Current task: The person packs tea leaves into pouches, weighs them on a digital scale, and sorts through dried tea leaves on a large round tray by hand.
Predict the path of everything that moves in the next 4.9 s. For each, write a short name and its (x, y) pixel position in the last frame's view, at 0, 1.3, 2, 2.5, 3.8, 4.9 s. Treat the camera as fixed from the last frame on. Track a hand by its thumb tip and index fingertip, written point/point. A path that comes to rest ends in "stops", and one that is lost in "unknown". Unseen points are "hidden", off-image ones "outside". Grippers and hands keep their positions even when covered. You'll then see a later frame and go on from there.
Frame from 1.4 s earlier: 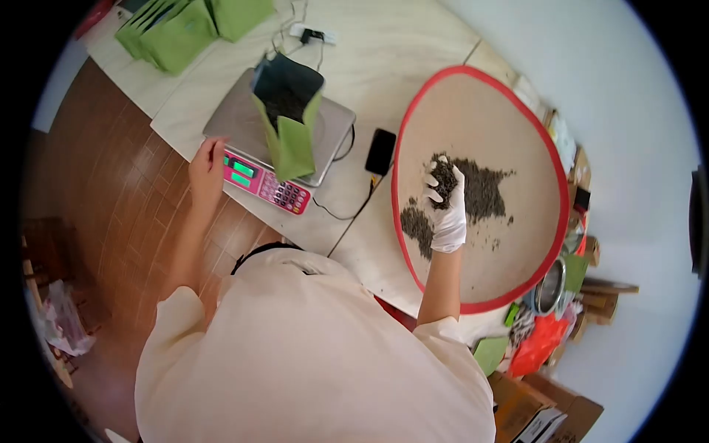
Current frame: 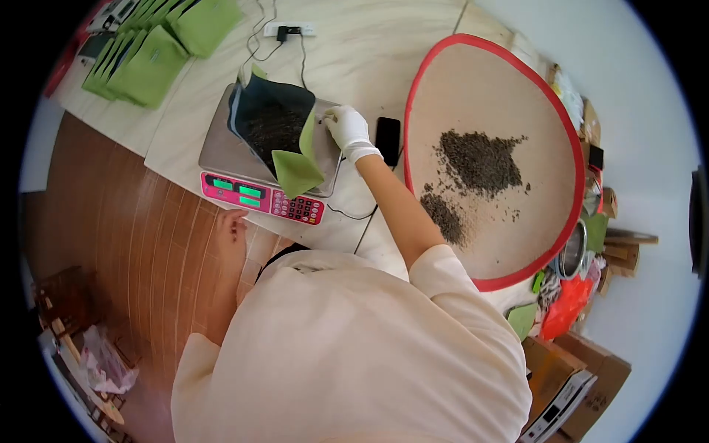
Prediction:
green stand-up tea pouch: (277, 131) (277, 131) (277, 131) (277, 131) (277, 131) (303, 276)
pile of dried tea leaves: (480, 162) (480, 162) (480, 162) (480, 162) (461, 158) (484, 162)
left hand: (239, 220)/(242, 211) (257, 252)/(258, 250) (254, 284)/(257, 282) (250, 279)/(253, 278) (261, 274)/(265, 274) (222, 277)/(245, 236)
right hand: (326, 117)/(327, 114) (462, 198)/(464, 191) (361, 146)/(368, 145) (385, 106)/(385, 108) (432, 161)/(429, 158) (306, 303)/(274, 307)

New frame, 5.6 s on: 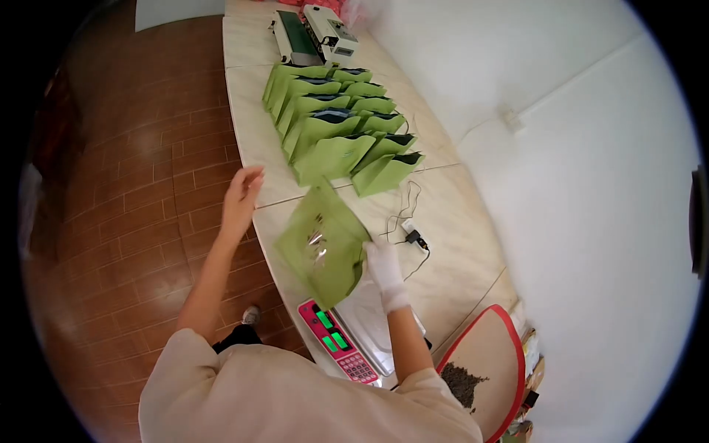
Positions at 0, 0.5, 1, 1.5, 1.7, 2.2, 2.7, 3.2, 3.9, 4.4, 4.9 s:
green stand-up tea pouch: (322, 244) (332, 184) (346, 183) stops
green stand-up tea pouch: hidden hidden outside outside outside outside outside outside outside outside (490, 430)
left hand: (259, 178)/(261, 170) (220, 283)/(224, 283) (305, 252)/(307, 254) (457, 431)/(458, 431) outside outside outside outside (495, 434)/(487, 440) (459, 439)/(455, 441) outside
right hand: (366, 245)/(362, 243) (335, 169)/(350, 166) (376, 304)/(384, 290) outside outside outside outside outside outside outside outside

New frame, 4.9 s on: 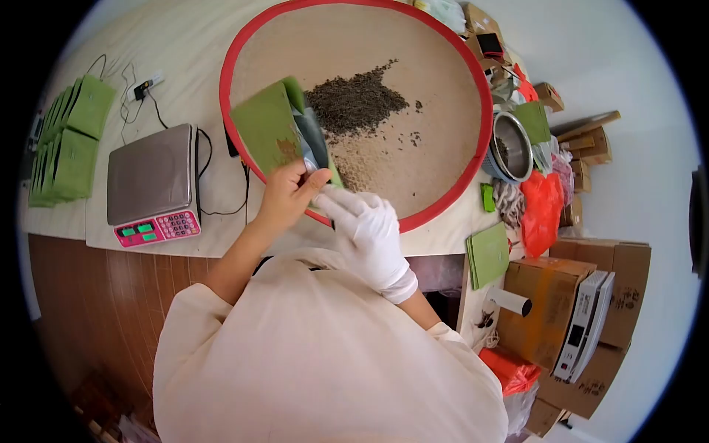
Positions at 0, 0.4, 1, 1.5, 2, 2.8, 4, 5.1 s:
green stand-up tea pouch: (282, 133) (358, 189) (399, 208) (411, 232) (422, 220) (224, 129) (99, 200) (166, 149)
pile of dried tea leaves: (354, 102) (354, 102) (354, 102) (354, 102) (354, 102) (354, 102) (354, 102) (334, 118)
left hand: (329, 173)/(320, 180) (363, 268)/(352, 260) (373, 166)/(370, 124) (393, 210)/(405, 196) (413, 201)/(422, 160) (221, 175)/(214, 174) (73, 254)/(73, 257) (225, 177)/(212, 174)
right hand: (341, 231)/(318, 203) (358, 214)/(358, 197) (384, 204)/(380, 186) (389, 200)/(389, 185) (396, 224)/(396, 211) (410, 124)/(410, 113) (359, 58)/(357, 51) (328, 145)/(324, 138)

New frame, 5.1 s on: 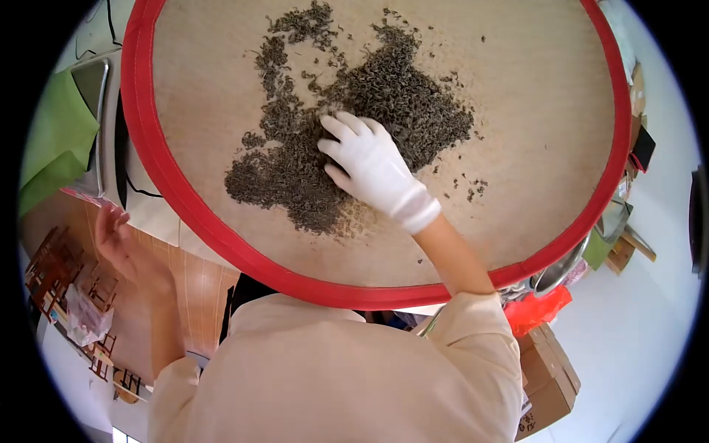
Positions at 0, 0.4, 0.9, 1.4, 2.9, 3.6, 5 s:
pile of dried tea leaves: (371, 111) (364, 136) (390, 141) (390, 141) (351, 148) (355, 149) (329, 146)
left hand: (119, 228)/(104, 210) (190, 212)/(182, 188) (295, 173)/(306, 158) (356, 157)/(376, 159) (255, 148)/(269, 136) (263, 151)/(273, 136) (260, 167)/(273, 153)
right hand: (330, 166)/(329, 148) (435, 98)/(437, 86) (457, 148)/(450, 130) (441, 170)/(430, 132) (432, 132)/(435, 111) (434, 182)/(430, 170) (359, 112)/(370, 101)

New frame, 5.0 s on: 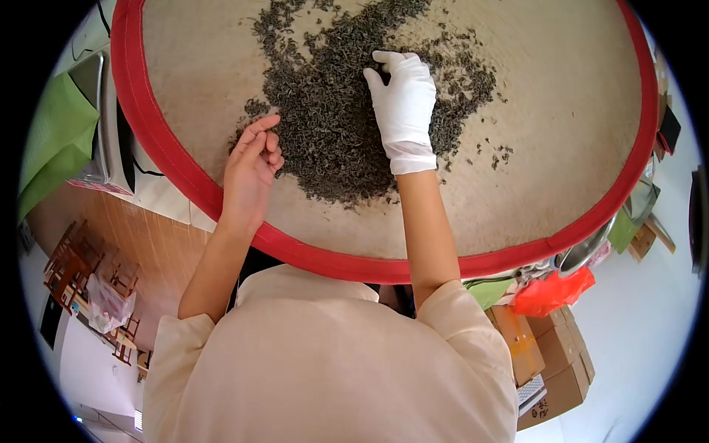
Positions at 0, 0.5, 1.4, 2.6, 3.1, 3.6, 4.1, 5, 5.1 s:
pile of dried tea leaves: (338, 109) (341, 116) (334, 110) (356, 124) (337, 132) (333, 129) (298, 144) (336, 124) (343, 126)
left hand: (262, 134)/(276, 118) (270, 135)/(286, 122) (289, 154)/(312, 144) (250, 148)/(267, 143) (234, 154)/(252, 145) (232, 161)/(249, 153) (236, 161)/(255, 150) (225, 165)/(243, 158) (222, 169)/(239, 165)
right hand: (369, 71)/(380, 58) (400, 79)/(401, 73) (374, 149)/(372, 113) (452, 114)/(443, 88) (400, 113)/(412, 91) (287, 111)/(289, 102) (312, 115)/(292, 109) (284, 155)/(263, 108) (313, 139)/(294, 117)

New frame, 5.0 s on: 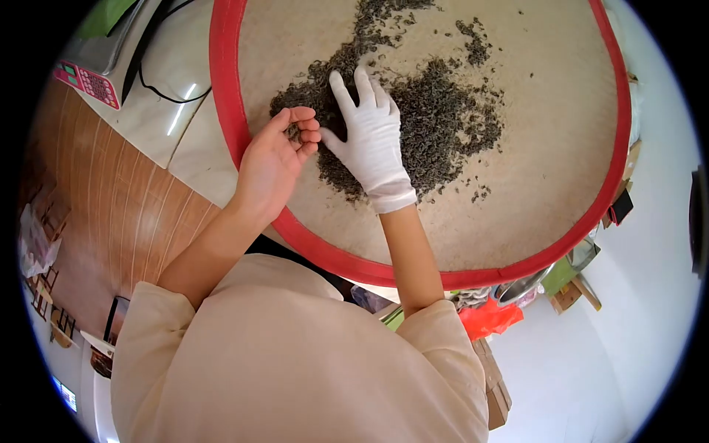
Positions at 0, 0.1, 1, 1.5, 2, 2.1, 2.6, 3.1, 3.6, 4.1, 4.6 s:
pile of dried tea leaves: (393, 122) (393, 125) (395, 135) (388, 140) (387, 141) (387, 141) (401, 143) (395, 140) (387, 139) (405, 148) (405, 148)
left hand: (284, 110)/(305, 113) (279, 113)/(299, 117) (301, 131)/(317, 130) (302, 133)/(320, 131) (307, 132)/(327, 130) (315, 132)/(338, 131) (328, 134)/(343, 135) (302, 131)/(318, 133) (307, 131)/(322, 134) (311, 134)/(326, 137) (316, 136)/(331, 138)
right hand: (327, 128)/(339, 75) (360, 126)/(357, 98) (377, 123)/(385, 116) (393, 127)/(401, 119) (420, 127)/(398, 133) (424, 132)/(399, 137) (453, 156)/(457, 145) (439, 183)/(437, 161) (446, 179)/(445, 169) (459, 189)/(459, 174) (423, 146)/(442, 137)

